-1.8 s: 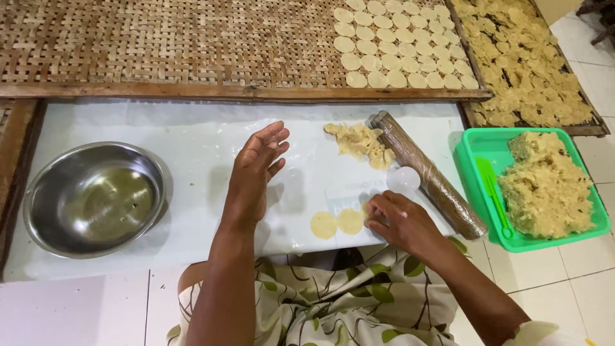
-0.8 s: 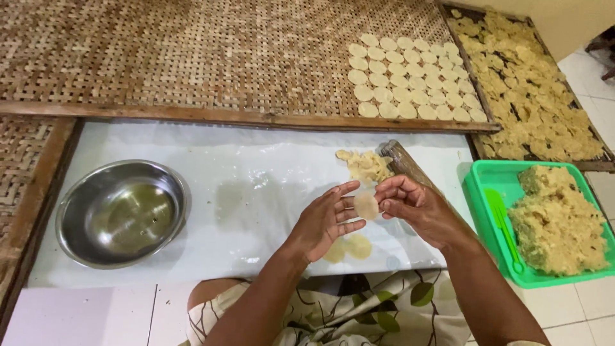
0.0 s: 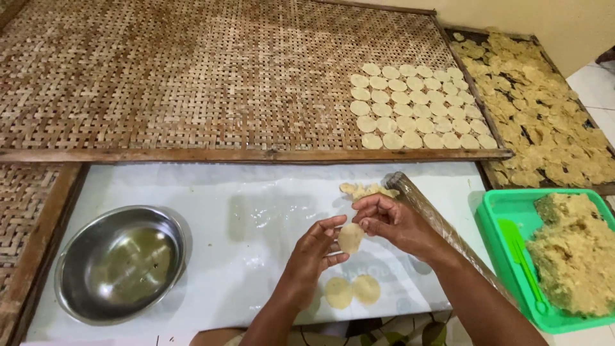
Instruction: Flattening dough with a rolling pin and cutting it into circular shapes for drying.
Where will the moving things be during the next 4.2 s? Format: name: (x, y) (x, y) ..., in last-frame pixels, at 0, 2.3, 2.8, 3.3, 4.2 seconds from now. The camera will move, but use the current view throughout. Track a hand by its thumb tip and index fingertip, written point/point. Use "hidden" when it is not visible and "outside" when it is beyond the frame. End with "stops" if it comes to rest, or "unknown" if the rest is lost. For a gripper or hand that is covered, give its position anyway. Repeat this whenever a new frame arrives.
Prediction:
round dough disc: (351, 238) (356, 64) (359, 66) (360, 65) hidden
right hand: (362, 222)/(354, 209) (369, 60)/(366, 56) (375, 60)/(367, 59) (381, 74)/(368, 57) (374, 285)/(373, 274)

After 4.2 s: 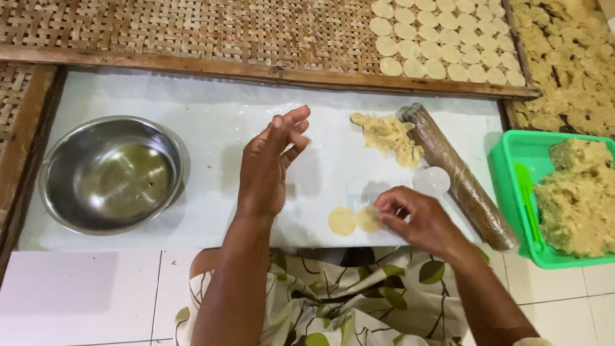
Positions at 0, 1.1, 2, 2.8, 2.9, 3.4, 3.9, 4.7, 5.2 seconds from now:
round dough disc: (369, 219) (396, 206) (359, 60) (372, 65) (372, 65) (373, 64) (374, 65) (372, 57) (372, 57)
left hand: (277, 120)/(299, 143) (295, 124)/(306, 116) (297, 117)/(307, 109) (301, 121)/(310, 113) (301, 122)/(311, 114) (301, 122)/(310, 114) (302, 121)/(311, 113) (296, 119)/(304, 109) (294, 113)/(301, 101)
right hand: (379, 219)/(379, 209) (412, 202)/(407, 186) (375, 54)/(374, 45) (387, 61)/(387, 57) (390, 63)/(387, 56) (389, 69)/(389, 55) (389, 69)/(387, 59) (402, 72)/(386, 53) (341, 219)/(345, 212)

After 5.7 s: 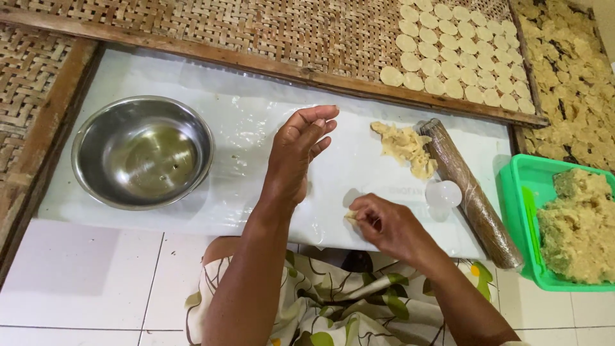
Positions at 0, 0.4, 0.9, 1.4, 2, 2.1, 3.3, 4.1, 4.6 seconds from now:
round dough disc: (352, 217) (379, 203) (416, 84) (384, 54) (392, 60) (392, 60) (393, 59) (385, 57) (391, 60)
left hand: (322, 122)/(329, 111) (324, 123)/(331, 113) (327, 123)/(333, 112) (331, 123)/(337, 115) (331, 127)/(337, 118) (331, 127)/(338, 118) (330, 128)/(338, 119) (333, 131)/(339, 121) (334, 132)/(339, 120)
right hand: (358, 228)/(354, 213) (398, 198)/(393, 187) (428, 80)/(427, 73) (398, 51)/(399, 47) (406, 56)/(406, 51) (407, 57)/(406, 51) (405, 59)/(401, 52) (399, 50)/(399, 40) (403, 59)/(403, 50)

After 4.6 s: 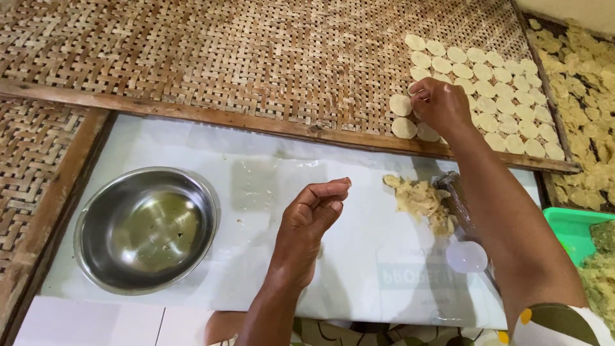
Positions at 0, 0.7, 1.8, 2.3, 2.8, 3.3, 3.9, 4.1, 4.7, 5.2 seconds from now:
plastic-wrapped wooden rolling pin: (461, 211) (461, 211) (526, 245) (514, 245) stops
clump of dough scraps: (423, 202) (423, 202) (423, 202) (423, 202) (423, 202) (414, 195) (400, 229) (397, 235) stops
small dough scrap: hidden hidden (393, 178) (393, 178) (393, 178) (393, 178) (393, 178) (393, 178) (406, 202) hidden
left hand: (340, 204)/(345, 190) (345, 202)/(343, 192) (363, 206)/(363, 204) (364, 210)/(357, 208) (368, 217)/(364, 212) (367, 220)/(362, 215) (366, 217)/(364, 201) (366, 219)/(366, 201) stops
right hand: (414, 103)/(413, 93) (431, 104)/(420, 92) (504, 234)/(523, 204) (469, 237)/(476, 214) (461, 217)/(463, 205) (432, 194)/(434, 177) (427, 219)/(421, 224) (419, 214)/(419, 223) (415, 208)/(412, 195) (406, 255)/(405, 242)

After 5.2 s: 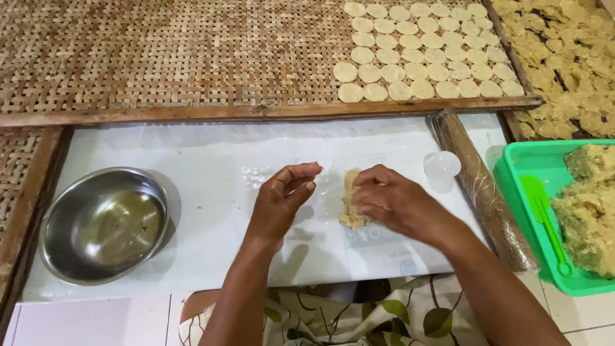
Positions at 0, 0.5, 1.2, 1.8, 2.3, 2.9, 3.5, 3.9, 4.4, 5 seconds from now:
plastic-wrapped wooden rolling pin: (482, 189) (482, 189) (482, 189) (482, 189) (482, 189) (469, 189) (377, 205) (367, 207) (363, 202) (367, 216)
clump of dough scraps: (356, 201) (355, 198) (353, 210) (354, 203) (359, 200) (358, 205) (360, 220) stops
small translucent plastic cutter cup: (442, 166) (442, 166) (442, 166) (426, 151) (415, 140) stops
left hand: (313, 184)/(317, 171) (322, 214)/(321, 193) (328, 209)/(323, 201) (315, 211)/(312, 199) (352, 192)/(349, 175) (343, 212)/(346, 199) (345, 163)/(345, 128) (329, 177)/(328, 142) (323, 169)/(315, 131) (347, 235)/(327, 193)
right hand: (362, 212)/(359, 201) (375, 179)/(364, 170) (369, 194)/(357, 187) (415, 168)/(414, 156) (422, 151)/(418, 136) (454, 207)/(475, 162) (381, 230)/(367, 179) (369, 204)/(366, 173) (361, 176)/(361, 144) (369, 221)/(374, 180)

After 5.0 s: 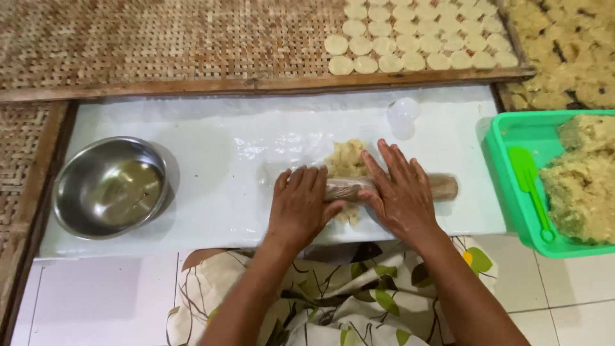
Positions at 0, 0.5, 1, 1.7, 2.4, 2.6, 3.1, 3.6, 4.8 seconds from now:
plastic-wrapped wooden rolling pin: (360, 189) (351, 137) (338, 149) (335, 175) (354, 175) (356, 186) (355, 184) (356, 212) (351, 177)
left hand: (341, 206)/(323, 168) (309, 182)/(286, 150) (302, 192)/(283, 160) (298, 204)/(285, 172) (313, 163)/(302, 141) (313, 191)/(302, 160) (315, 172)/(306, 147) (319, 230)/(310, 190) (326, 156)/(323, 118)
right hand: (362, 193)/(365, 154) (343, 238)/(334, 217) (356, 181)/(356, 172) (398, 165)/(393, 149) (381, 161)/(372, 137) (383, 178)/(376, 152) (379, 173)/(372, 146) (379, 226)/(384, 182) (377, 158)/(366, 136)

